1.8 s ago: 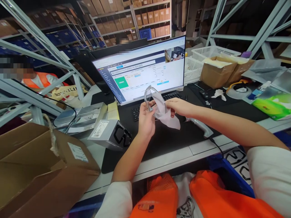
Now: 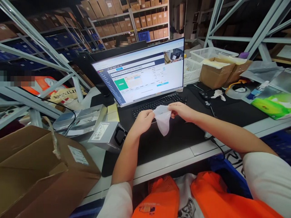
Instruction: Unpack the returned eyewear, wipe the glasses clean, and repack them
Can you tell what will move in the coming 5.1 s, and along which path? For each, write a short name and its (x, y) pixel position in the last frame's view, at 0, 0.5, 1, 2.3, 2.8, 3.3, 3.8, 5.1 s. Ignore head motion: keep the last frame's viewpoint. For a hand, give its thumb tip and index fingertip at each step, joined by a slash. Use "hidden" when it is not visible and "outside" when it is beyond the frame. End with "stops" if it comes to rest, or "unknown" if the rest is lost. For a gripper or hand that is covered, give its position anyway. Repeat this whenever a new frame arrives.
clear gray-framed glasses: (157, 113) (169, 113) (178, 109) (166, 131) (163, 122) (163, 119) (164, 121) (168, 124)
white cleaning wipe: (163, 119) (173, 123) (186, 119) (175, 111) (173, 123) (173, 121) (171, 129) (172, 131)
left hand: (153, 114)/(150, 120) (170, 113)/(171, 117) (177, 110)/(176, 112) (166, 124)/(166, 116) (164, 127)/(171, 115) (163, 126)/(168, 109) (159, 128)/(172, 119) (172, 126)/(166, 130)
right hand: (166, 107)/(172, 112) (169, 117)/(166, 118) (184, 103)/(184, 112) (196, 86)/(185, 96) (170, 122)/(166, 121) (175, 121)/(173, 122) (175, 130)/(171, 125) (168, 126)/(174, 127)

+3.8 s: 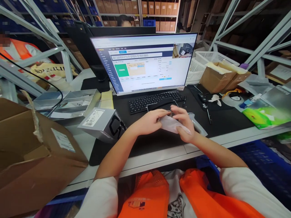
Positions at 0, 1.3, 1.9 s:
clear gray-framed glasses: (165, 116) (167, 120) (170, 123)
left hand: (159, 123)/(173, 116) (172, 122)/(165, 125) (169, 124)/(167, 122)
right hand: (176, 126)/(173, 121) (167, 122)/(173, 124) (170, 125)/(172, 123)

